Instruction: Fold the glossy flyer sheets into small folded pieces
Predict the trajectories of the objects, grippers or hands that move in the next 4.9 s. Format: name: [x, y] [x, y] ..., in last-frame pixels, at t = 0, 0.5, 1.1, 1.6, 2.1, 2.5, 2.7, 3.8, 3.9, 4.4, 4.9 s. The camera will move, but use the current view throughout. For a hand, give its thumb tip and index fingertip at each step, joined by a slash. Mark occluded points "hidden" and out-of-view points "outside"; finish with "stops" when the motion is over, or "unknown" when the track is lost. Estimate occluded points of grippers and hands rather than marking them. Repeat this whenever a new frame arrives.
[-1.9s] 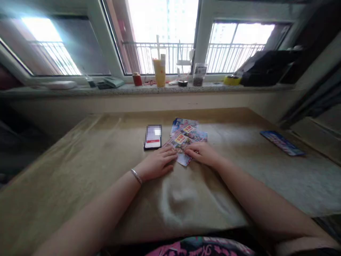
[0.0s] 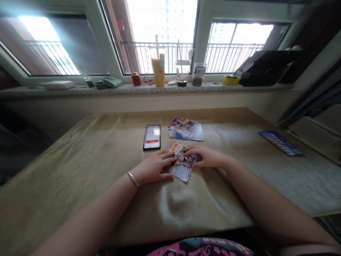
glossy flyer sheet: [182, 160] [180, 157] [183, 159] [183, 167] stops
left hand: [173, 178]/[178, 160] [176, 168]/[178, 159] [172, 165]/[178, 159] [170, 171]/[181, 168] [175, 170]/[181, 165] [174, 169]/[182, 163] [171, 168]/[180, 165] [176, 164]/[180, 161] [178, 166]/[182, 159] [179, 169]/[181, 160] [180, 170]/[184, 160]
right hand: [192, 167]/[183, 157] [192, 174]/[183, 163] [200, 164]/[198, 167] [190, 155]/[189, 157] [187, 157]/[186, 159] [187, 165]/[181, 158] [186, 166]/[180, 158] [186, 165]/[179, 157] [186, 165]/[179, 157] [186, 167]/[181, 163] [189, 170]/[183, 170]

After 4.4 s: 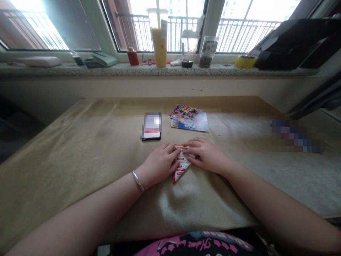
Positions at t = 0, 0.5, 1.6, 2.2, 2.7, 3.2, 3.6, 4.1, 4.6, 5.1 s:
left hand: [180, 162]/[182, 152] [181, 162]/[186, 152] [181, 166]/[184, 153] [181, 167]/[187, 162] [182, 170]/[189, 164] [182, 170]/[191, 165] stops
right hand: [188, 159]/[182, 155] [191, 163]/[184, 162] [195, 163]/[191, 167] [196, 161]/[191, 168] [197, 159]/[193, 166] [202, 155]/[197, 162] [206, 149]/[202, 155] [214, 144]/[207, 148] [218, 141]/[211, 145] [196, 161]/[192, 161]

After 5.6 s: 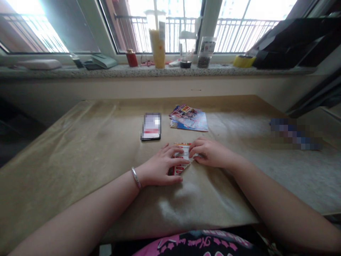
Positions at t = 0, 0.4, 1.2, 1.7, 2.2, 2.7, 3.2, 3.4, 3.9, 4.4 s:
glossy flyer sheet: [183, 155] [182, 146] [181, 143] [180, 142] [180, 142] [178, 143] stops
left hand: [181, 181]/[190, 163] [171, 159]/[183, 158] [176, 158]/[182, 154] [173, 159]/[181, 155] [172, 158]/[179, 152] [166, 155]/[172, 154] [159, 155]/[168, 155] [157, 154]/[164, 155] [153, 153]/[159, 156] [150, 152]/[155, 155]
right hand: [197, 158]/[191, 160] [190, 155]/[186, 152] [188, 151]/[182, 152] stops

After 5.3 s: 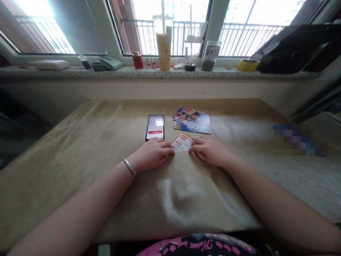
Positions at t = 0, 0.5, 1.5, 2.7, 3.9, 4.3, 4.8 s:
glossy flyer sheet: [183, 144] [184, 144] [186, 144] [186, 159] [189, 155] [186, 155] [186, 155]
left hand: [167, 154]/[175, 154] [160, 153]/[168, 156] [157, 153]/[164, 158] [172, 159]/[182, 154] [173, 162]/[182, 155] [174, 163]/[181, 155] [176, 162]/[181, 154]
right hand: [196, 151]/[190, 153] [207, 149]/[200, 154] [217, 147]/[212, 153] [201, 144]/[195, 140] [191, 153]/[189, 144] [190, 171]/[184, 145] [191, 169]/[183, 148]

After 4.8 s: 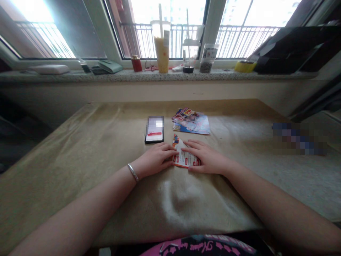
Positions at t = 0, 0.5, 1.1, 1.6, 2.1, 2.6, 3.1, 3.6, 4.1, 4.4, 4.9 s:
glossy flyer sheet: [184, 156] [183, 153] [183, 152] [188, 150] [190, 147] [191, 148] [187, 150] [186, 148] [186, 149] [187, 153] [186, 155]
left hand: [175, 163]/[180, 155] [178, 159]/[180, 154] [176, 164]/[176, 146] [177, 161]/[182, 158] [178, 164]/[182, 156] [177, 162]/[181, 156] [170, 158]/[174, 157] [167, 155]/[172, 156] [168, 159]/[174, 161] [173, 163]/[181, 160] [173, 164]/[182, 156]
right hand: [190, 170]/[182, 150] [187, 165]/[184, 157] [191, 155]/[196, 157] [194, 150]/[200, 152] [199, 146]/[208, 149] [202, 148]/[206, 145] [200, 155]/[188, 154] [206, 161]/[189, 155] [203, 159]/[197, 163] [207, 160]/[200, 165] [203, 153]/[196, 156]

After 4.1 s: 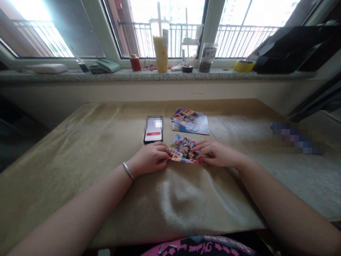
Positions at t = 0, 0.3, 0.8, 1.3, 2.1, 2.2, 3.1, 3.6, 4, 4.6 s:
glossy flyer sheet: [185, 149] [186, 153] [185, 155] [186, 157] [185, 159] [185, 159] [184, 159] stops
left hand: [167, 159]/[172, 161] [172, 163]/[180, 161] [172, 165]/[181, 156] [168, 167]/[182, 157] [177, 168]/[185, 160] [176, 167]/[185, 160] [174, 165]/[182, 156] [174, 162]/[180, 158] [175, 161]/[180, 152] [176, 159]/[179, 153]
right hand: [202, 159]/[196, 163] [206, 160]/[199, 165] [202, 153]/[195, 156] [197, 147]/[194, 149] [194, 148]/[189, 148] [193, 153]/[187, 153] [192, 157]/[183, 154] [190, 156]/[181, 153] [189, 155]/[180, 152] [188, 155]/[178, 151]

